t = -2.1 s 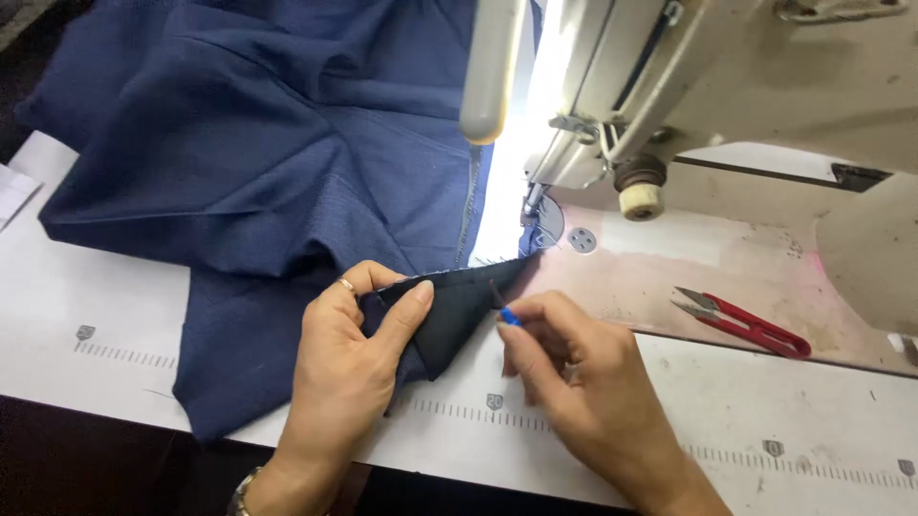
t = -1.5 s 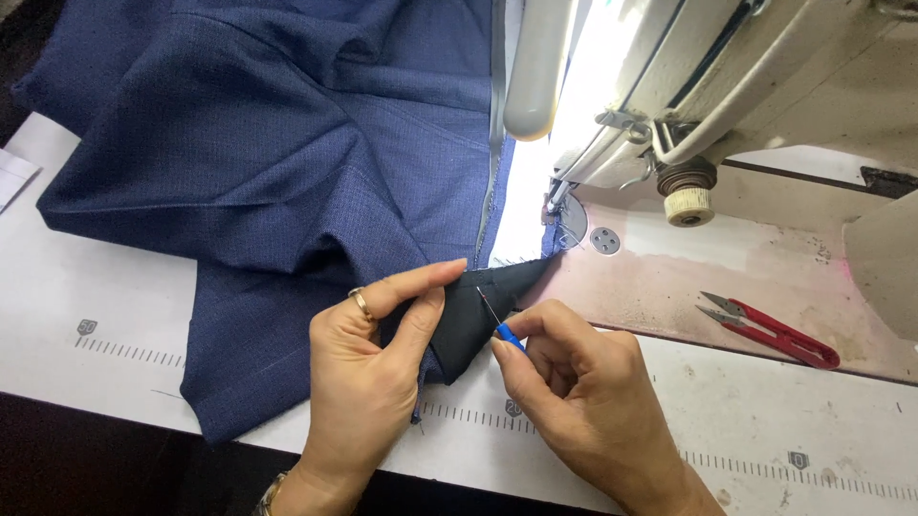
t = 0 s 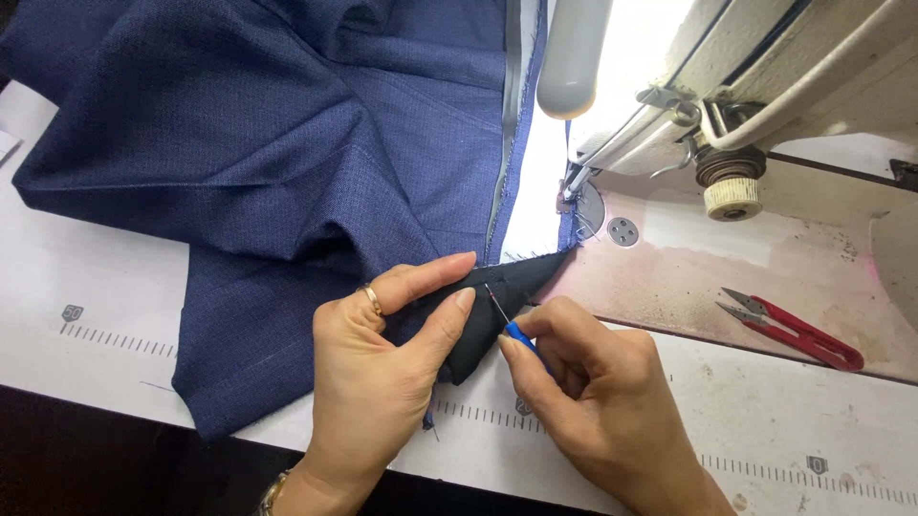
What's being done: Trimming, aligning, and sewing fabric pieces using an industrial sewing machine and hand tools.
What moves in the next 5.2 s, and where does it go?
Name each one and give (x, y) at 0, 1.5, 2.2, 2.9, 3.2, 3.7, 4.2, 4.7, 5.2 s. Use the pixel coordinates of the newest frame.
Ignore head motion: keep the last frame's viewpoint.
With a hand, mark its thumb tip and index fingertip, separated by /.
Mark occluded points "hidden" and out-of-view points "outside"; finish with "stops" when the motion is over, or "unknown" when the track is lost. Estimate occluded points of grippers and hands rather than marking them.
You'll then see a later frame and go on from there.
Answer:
blue-handled seam ripper: (519, 335) (582, 334) (555, 354) (546, 350) (536, 341) (532, 335) (556, 327) (580, 318) (653, 274)
left hand: (470, 294)/(474, 260) (466, 298)/(451, 270) (469, 296)/(455, 282) (471, 297)/(486, 290) (466, 295)/(496, 274) (467, 298)/(494, 269) (465, 299)/(487, 266) (460, 300)/(465, 261) (458, 301)/(465, 267)
right hand: (507, 351)/(513, 355) (558, 321)/(551, 311) (528, 338)/(523, 339) (515, 339)/(512, 330) (514, 338)/(512, 323) (512, 330)/(511, 317) (532, 297)/(499, 290) (546, 306)/(543, 287) (602, 266)/(608, 290)

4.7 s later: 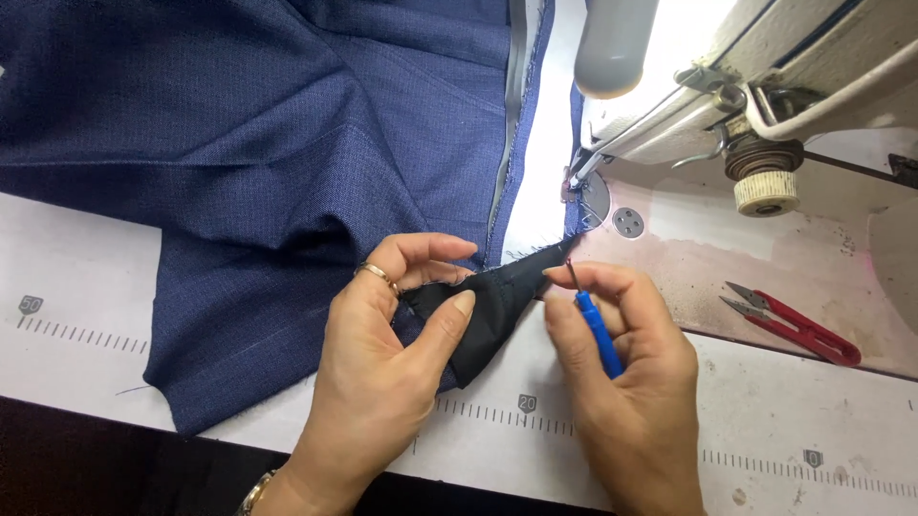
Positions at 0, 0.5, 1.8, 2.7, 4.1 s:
blue-handled seam ripper: (591, 315) (674, 271) (626, 299) (554, 372) (549, 369)
left hand: (465, 296)/(470, 253) (463, 296)/(471, 260) (461, 292)/(458, 270) (449, 281)/(455, 270) (454, 285)/(457, 271)
right hand: (555, 302)/(551, 282) (618, 261)/(624, 286) (583, 291)/(595, 316) (520, 337)/(513, 302) (514, 341)/(510, 298)

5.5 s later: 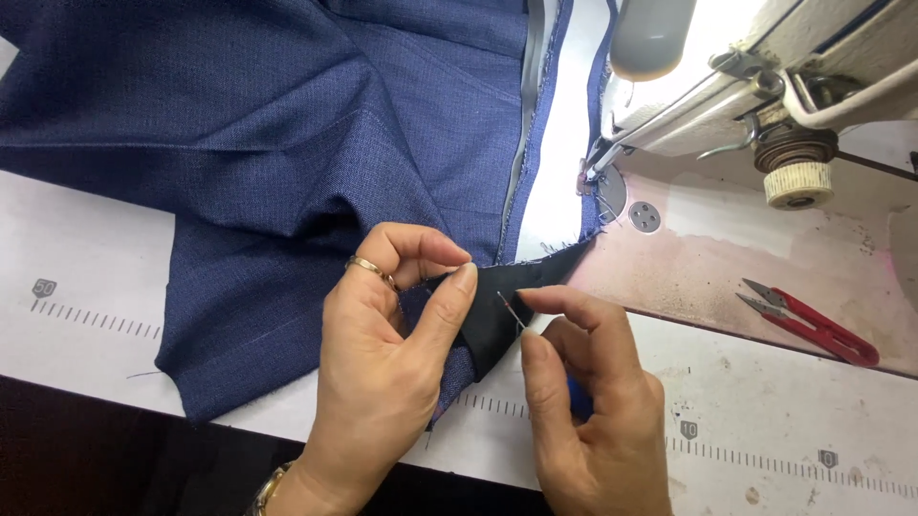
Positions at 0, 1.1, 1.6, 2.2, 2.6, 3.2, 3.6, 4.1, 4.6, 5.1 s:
blue-handled seam ripper: (571, 384) (558, 374) (557, 372) (550, 375) (558, 376) (574, 382) (584, 386) (564, 337) (609, 377) (577, 386)
left hand: (466, 270)/(460, 263) (463, 271)/(452, 265) (465, 270)/(457, 269) (465, 276)/(451, 268) (467, 277)/(452, 272) (476, 294)/(463, 285) (471, 283)/(458, 272) (476, 285)/(455, 276) (468, 285)/(451, 277) (464, 279)/(448, 279)
right hand: (532, 345)/(523, 303) (517, 339)/(512, 298) (516, 333)/(511, 296) (512, 335)/(503, 284) (514, 335)/(500, 287) (583, 276)/(536, 275) (540, 335)/(524, 295) (505, 324)/(526, 302) (563, 321)/(562, 294) (537, 341)/(527, 303)

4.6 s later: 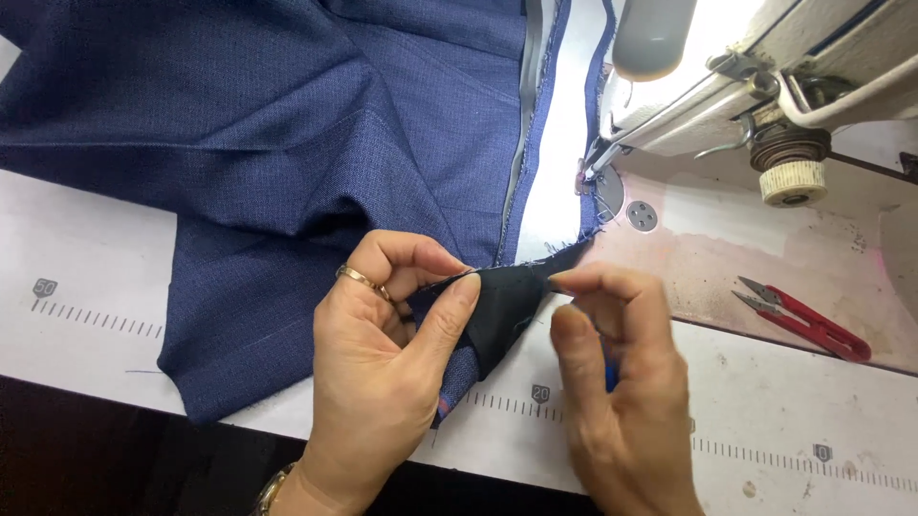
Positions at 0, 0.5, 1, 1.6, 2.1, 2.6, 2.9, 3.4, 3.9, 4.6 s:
blue-handled seam ripper: (610, 370) (579, 380) (560, 380) (554, 378) (541, 367) (563, 377) (576, 384) (568, 379) (562, 365) (560, 372)
left hand: (472, 281)/(454, 273) (468, 275)/(452, 275) (450, 269)/(439, 266) (450, 269)/(438, 272) (456, 275)/(439, 266) (467, 283)/(447, 270) (459, 279)/(439, 265) (465, 280)/(440, 270) (468, 286)/(439, 273) (461, 281)/(436, 270)
right hand: (565, 316)/(563, 289) (539, 336)/(529, 299) (514, 339)/(514, 298) (507, 339)/(507, 299) (503, 337)/(501, 294) (565, 279)/(532, 258) (531, 337)/(522, 299) (520, 339)/(516, 298) (522, 324)/(516, 294) (516, 336)/(513, 295)

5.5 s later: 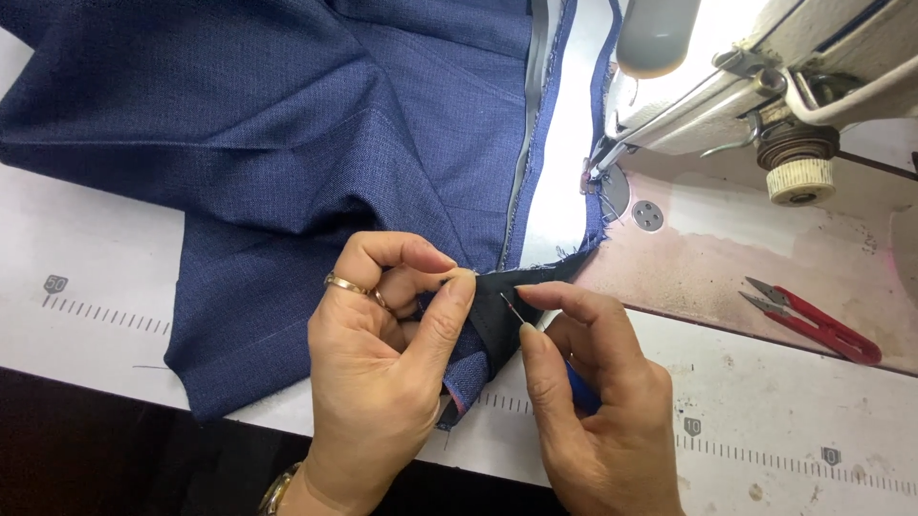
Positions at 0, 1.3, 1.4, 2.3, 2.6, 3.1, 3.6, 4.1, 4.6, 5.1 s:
navy blue trousers: (307, 162) (307, 163) (306, 163) (295, 165) stops
blue-handled seam ripper: (574, 378) (614, 378) (583, 338) (560, 396) (553, 392) (552, 390) (551, 394) (507, 308) (504, 307) (562, 401)
left hand: (469, 284)/(441, 271) (467, 286)/(438, 273) (467, 285)/(439, 273) (452, 279)/(427, 276) (451, 279)/(427, 276) (452, 279)/(427, 276) (457, 282)/(429, 278) (470, 291)/(443, 282) (461, 286)/(422, 271) (451, 284)/(430, 279)
right hand: (528, 340)/(525, 299) (574, 314)/(566, 287) (540, 315)/(550, 293) (509, 351)/(511, 305) (506, 348)/(507, 302) (504, 348)/(501, 305) (510, 341)/(507, 304) (521, 316)/(505, 296) (528, 336)/(507, 307) (506, 348)/(495, 312)

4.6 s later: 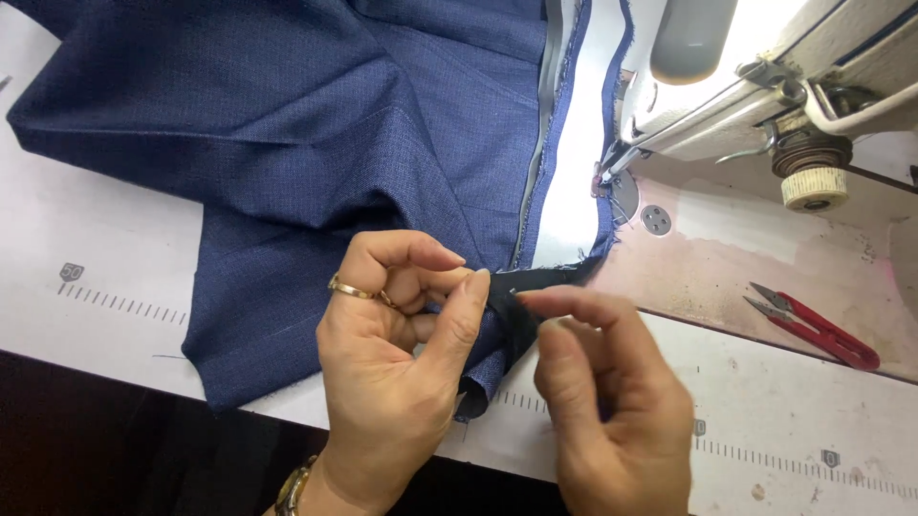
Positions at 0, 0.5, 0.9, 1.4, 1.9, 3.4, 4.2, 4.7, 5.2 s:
navy blue trousers: (323, 161) (326, 161) (327, 159) (329, 160) (328, 158) (350, 179) stops
blue-handled seam ripper: (525, 305) (580, 397) (574, 389) (557, 385) (548, 373) (588, 449) (586, 436) (585, 432) (577, 429)
left hand: (485, 284)/(448, 268) (476, 282)/(457, 276) (478, 283)/(459, 277) (479, 281)/(457, 276) (481, 279)/(448, 268) (503, 327)/(512, 348) (509, 339)/(510, 336) (509, 336)/(510, 336) (506, 340)/(508, 346)
right hand: (548, 333)/(527, 306) (526, 345)/(515, 310) (523, 340)/(512, 309) (514, 338)/(504, 308) (505, 335)/(510, 314) (543, 398)/(535, 329) (541, 385)/(533, 319) (543, 381)/(529, 318) (536, 377)/(529, 316)

